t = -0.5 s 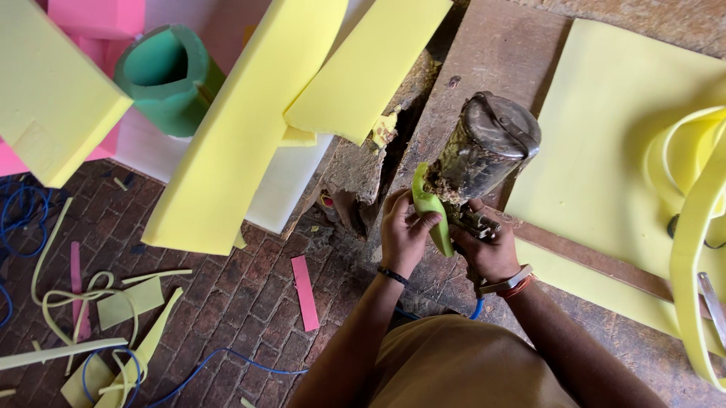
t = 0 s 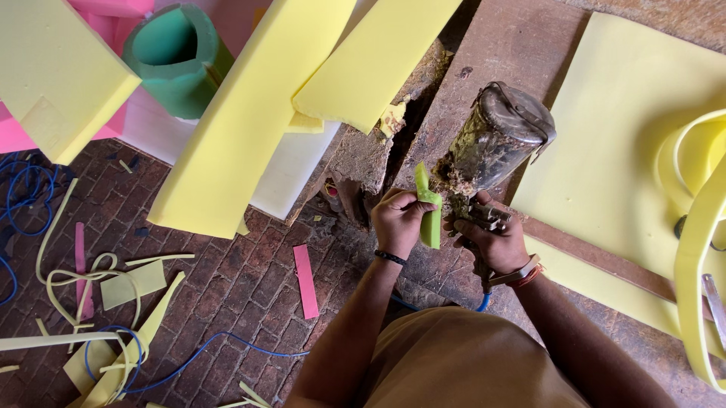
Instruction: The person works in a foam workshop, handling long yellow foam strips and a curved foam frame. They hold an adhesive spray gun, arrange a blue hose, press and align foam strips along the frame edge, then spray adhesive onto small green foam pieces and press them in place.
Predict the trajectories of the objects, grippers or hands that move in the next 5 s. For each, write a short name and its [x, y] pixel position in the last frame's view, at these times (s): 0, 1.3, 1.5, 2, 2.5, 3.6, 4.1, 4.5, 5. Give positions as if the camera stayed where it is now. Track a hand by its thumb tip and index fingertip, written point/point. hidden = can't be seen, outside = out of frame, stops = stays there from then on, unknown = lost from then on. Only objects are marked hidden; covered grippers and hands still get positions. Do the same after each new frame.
metal adhesive spray gun: [485, 156] [616, 169] [639, 169] [645, 160] [497, 115] [534, 130] [593, 169] [657, 182] [695, 188]
small green foam piece: [429, 206] [438, 225] [447, 230] [439, 220] [365, 218] [388, 222] [419, 222] [428, 233] [430, 233]
left hand: [433, 200]/[426, 197] [434, 219]/[438, 206] [444, 225]/[448, 210] [432, 213]/[433, 204] [357, 213]/[359, 204] [383, 213]/[385, 209] [407, 219]/[415, 209] [411, 227]/[420, 221] [412, 226]/[424, 218]
right hand: [460, 225]/[459, 210] [588, 260]/[552, 207] [604, 258]/[572, 217] [588, 233]/[563, 193] [468, 179]/[492, 150] [491, 187]/[514, 160] [561, 241]/[526, 213] [623, 245]/[591, 216] [644, 255]/[614, 219]

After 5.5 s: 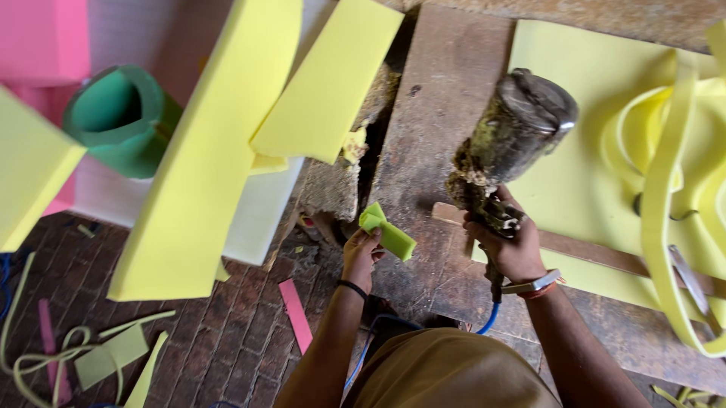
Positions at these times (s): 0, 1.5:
metal adhesive spray gun: [507, 151] [507, 207]
small green foam piece: [387, 231] [355, 208]
left hand: [378, 229]/[381, 227] [358, 187]/[352, 190]
right hand: [472, 225]/[495, 183] [476, 269]/[490, 237]

